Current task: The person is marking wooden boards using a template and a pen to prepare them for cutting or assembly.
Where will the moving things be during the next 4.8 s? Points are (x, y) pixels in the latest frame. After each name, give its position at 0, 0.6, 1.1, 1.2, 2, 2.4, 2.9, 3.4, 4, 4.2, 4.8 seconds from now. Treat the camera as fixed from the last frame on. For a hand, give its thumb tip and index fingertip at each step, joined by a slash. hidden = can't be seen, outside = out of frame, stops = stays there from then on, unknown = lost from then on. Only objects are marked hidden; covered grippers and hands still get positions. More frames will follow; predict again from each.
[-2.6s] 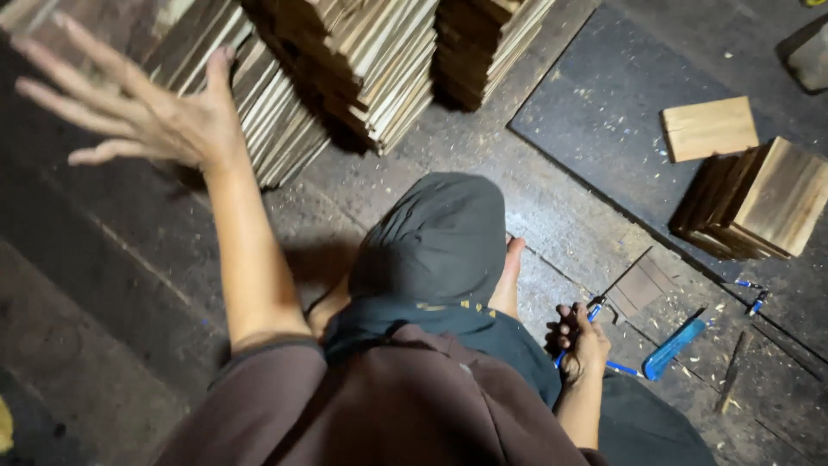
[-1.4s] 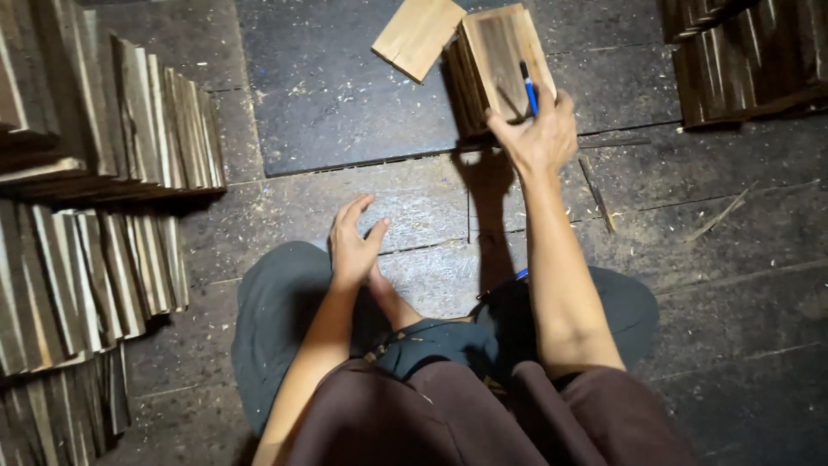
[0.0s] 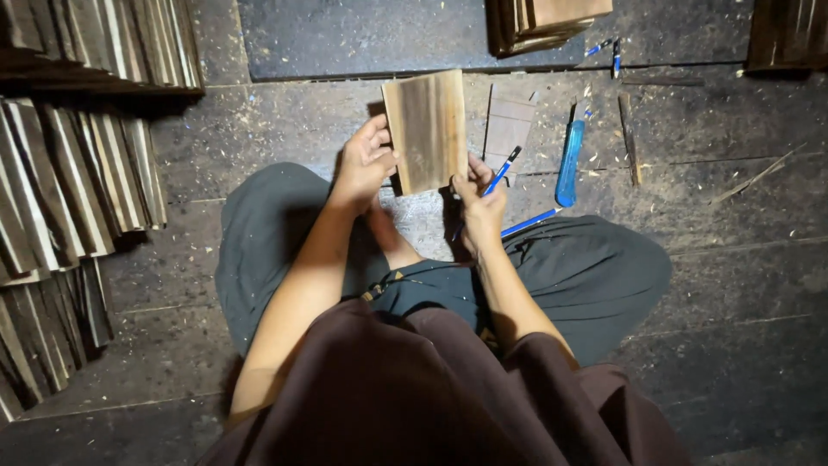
wooden board with dark and yellow grain: (426, 131) (418, 144) (415, 132) (398, 141) (408, 145) (414, 143) (389, 155) (373, 146) (387, 150) (401, 152) (409, 122)
blue pen with black end: (498, 176) (490, 177) (479, 188) (443, 207) (491, 184) (489, 183) (430, 224) (416, 234) (416, 235) (430, 227) (465, 170)
left hand: (397, 158)/(392, 116) (398, 163)/(387, 127) (404, 137)/(379, 117) (367, 116)/(376, 109) (360, 112)/(385, 107) (394, 140)/(382, 101) (362, 119)/(416, 103) (361, 110)/(438, 90) (380, 124)/(447, 102) (399, 102)/(424, 102) (386, 128)/(369, 90)
right hand: (453, 178)/(472, 157) (449, 179)/(461, 170) (439, 180)/(452, 170) (418, 192)/(425, 181) (446, 188)/(454, 171) (446, 193)/(455, 170) (395, 228)/(404, 192) (386, 211)/(392, 193) (389, 216)/(402, 196) (397, 215)/(411, 186) (433, 174)/(441, 158)

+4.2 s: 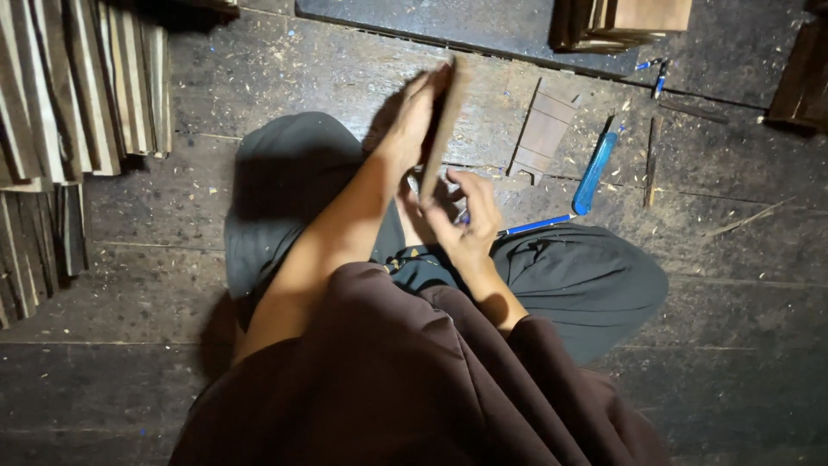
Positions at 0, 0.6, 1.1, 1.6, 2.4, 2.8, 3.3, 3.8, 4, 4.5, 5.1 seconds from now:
wooden board with dark and yellow grain: (442, 129) (447, 94) (443, 88) (451, 88) (455, 91) (456, 94) (454, 94) stops
thin notched wooden template: (542, 132) (542, 132) (547, 109) (510, 110) (461, 93) (462, 92) (461, 92) (461, 94) (461, 93) (461, 92) (455, 94)
blue pen with black end: (463, 217) (499, 156) (537, 140) (527, 145) (491, 145) (484, 145) (488, 140) (482, 143) (481, 142) (503, 148) (548, 158)
left hand: (441, 70)/(464, 73) (417, 96)/(405, 48) (419, 153)/(432, 50) (438, 151)/(439, 43) (430, 121)/(433, 73) (435, 125)/(435, 67) (421, 126)/(430, 69) (425, 134)/(432, 72) (425, 133)/(431, 71) (391, 95)/(395, 41) (450, 148)/(447, 90)
right hand: (428, 199)/(450, 171) (464, 156)/(474, 139) (500, 145)/(545, 126) (487, 150)/(536, 127) (464, 146)/(490, 126) (466, 143)/(483, 124) (461, 146)/(485, 123) (467, 146)/(482, 126) (466, 144)/(481, 125) (484, 139)/(496, 123) (568, 142)/(534, 134)

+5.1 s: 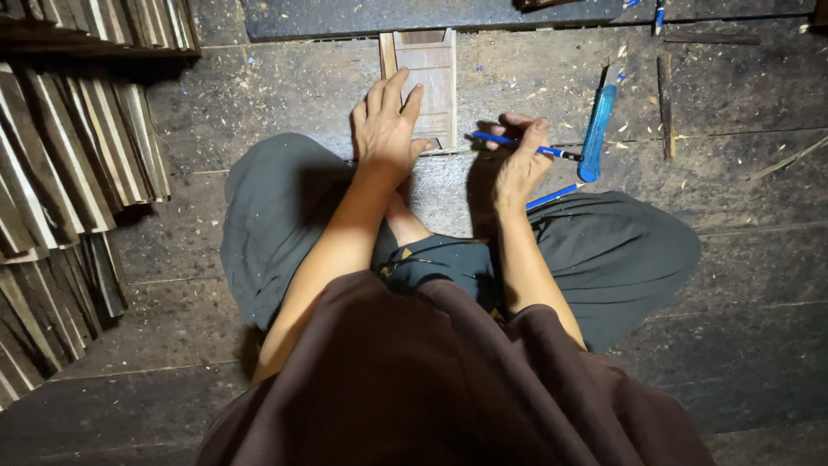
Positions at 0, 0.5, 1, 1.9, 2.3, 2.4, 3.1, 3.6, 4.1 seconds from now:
blue pen with black end: (523, 145) (469, 135) (459, 137) (500, 87) (494, 58) (496, 62) (490, 83) (480, 167) (482, 78)
right hand: (540, 125)/(506, 121) (437, 149)/(460, 113) (438, 143)/(452, 113) (495, 78)/(493, 73) (478, 49)/(479, 48) (480, 54)/(479, 59) (473, 80)/(474, 90) (472, 157)/(469, 148) (468, 72)/(476, 78)

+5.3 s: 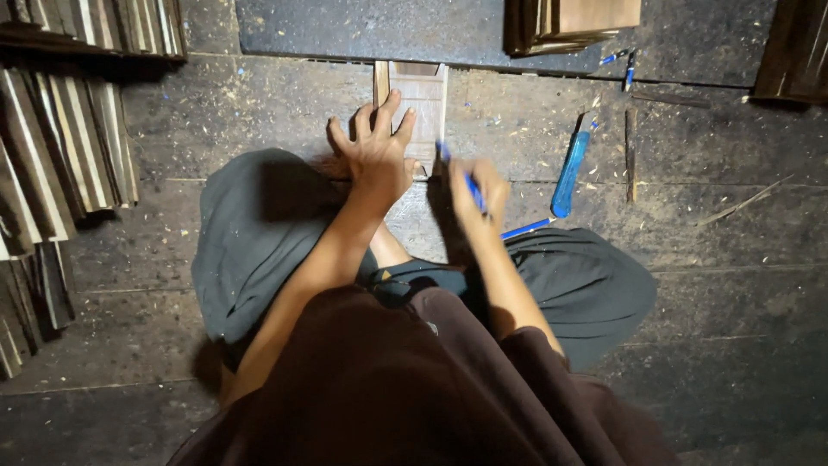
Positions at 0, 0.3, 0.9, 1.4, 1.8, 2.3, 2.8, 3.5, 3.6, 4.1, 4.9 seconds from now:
thin notched wooden template: (415, 118) (414, 114) (422, 105) (425, 97) (424, 94) (426, 93) (430, 90) (422, 91) (420, 95) (424, 107) (424, 109)
blue pen with black end: (464, 179) (478, 122) (425, 212) (397, 117) (396, 118) (398, 92) (400, 89) (473, 151) (477, 130) (445, 85) (459, 41)
left hand: (415, 166)/(412, 117) (414, 161)/(412, 114) (405, 83)/(397, 88) (416, 82)/outside (417, 76)/outside (412, 67)/outside (416, 67)/outside (413, 97)/(417, 89) (412, 114)/(417, 93) (408, 115)/(418, 100) (413, 117)/(414, 93)
right hand: (455, 164)/(456, 175) (464, 122)/(471, 139) (415, 203)/(416, 195) (392, 118)/(391, 99) (391, 129)/(391, 114) (392, 118)/(389, 87) (389, 120)/(391, 100) (462, 141)/(462, 138) (464, 119)/(466, 116) (429, 76)/(432, 74) (437, 52)/(440, 54)

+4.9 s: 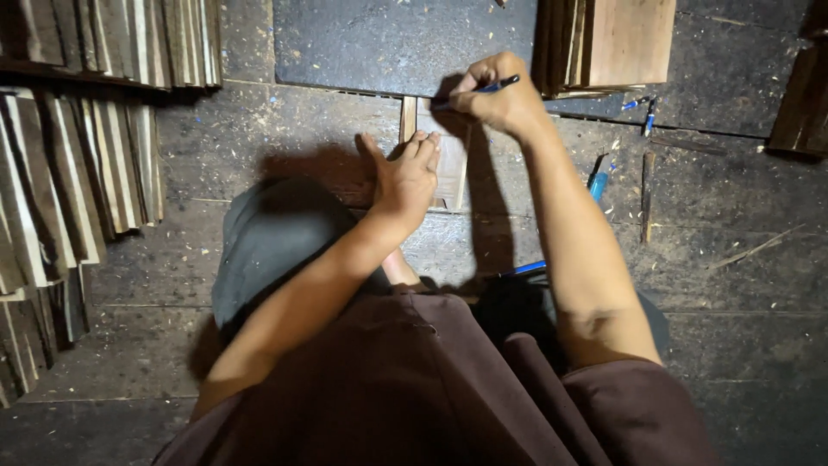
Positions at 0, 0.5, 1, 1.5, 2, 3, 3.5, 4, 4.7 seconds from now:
thin notched wooden template: (441, 153) (439, 152) (441, 155) (438, 148) (439, 149) (459, 157) (456, 169) (454, 162) (451, 159)
blue pen with black end: (481, 91) (459, 106) (482, 121) (478, 74) (488, 134) (470, 267) (466, 275) (474, 270) (521, 137)
left hand: (430, 160)/(431, 135) (429, 165)/(439, 140) (433, 167)/(445, 149) (433, 163)/(437, 136) (435, 165)/(438, 137) (433, 175)/(449, 145) (430, 188)/(446, 156) (428, 182)/(443, 152) (439, 150)/(445, 147)
right hand: (457, 100)/(460, 103) (472, 110)/(459, 97) (460, 114)/(465, 115) (452, 86)/(465, 80) (476, 127)/(475, 122) (456, 259)/(457, 260) (452, 261)/(456, 259) (468, 258)/(471, 257) (499, 122)/(501, 135)

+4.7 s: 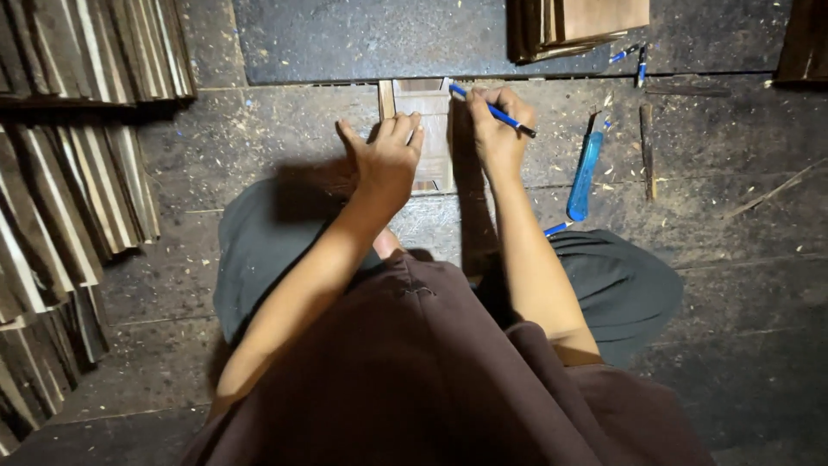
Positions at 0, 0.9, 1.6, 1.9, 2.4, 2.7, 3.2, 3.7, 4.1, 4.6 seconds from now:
wooden board with dark and yellow grain: (418, 136) (418, 136) (418, 136) (418, 136) (418, 136) (413, 182) (436, 197) (235, 282) outside outside
thin notched wooden template: (423, 135) (433, 141) (431, 141) (430, 145) (484, 202) (497, 249) stops
blue pen with black end: (493, 111) (419, 222) (402, 177) (425, 231) (484, 240) (445, 265) (491, 279) (477, 328) (481, 313) (494, 300)
left hand: (414, 131)/(420, 128) (427, 95)/(427, 103) (411, 105)/(455, 30) (404, 99)/(436, 51) (404, 246)/(365, 196) (407, 257)/(376, 210) (414, 231)/(392, 210) outside outside outside
right hand: (470, 97)/(473, 110) (411, 218)/(409, 198) (393, 168)/(398, 180) (424, 214)/(430, 197) (459, 238)/(489, 213) (437, 267)/(449, 242) (451, 291)/(467, 268) (447, 338)/(453, 309) (459, 321)/(461, 300) (473, 305)/(474, 285)

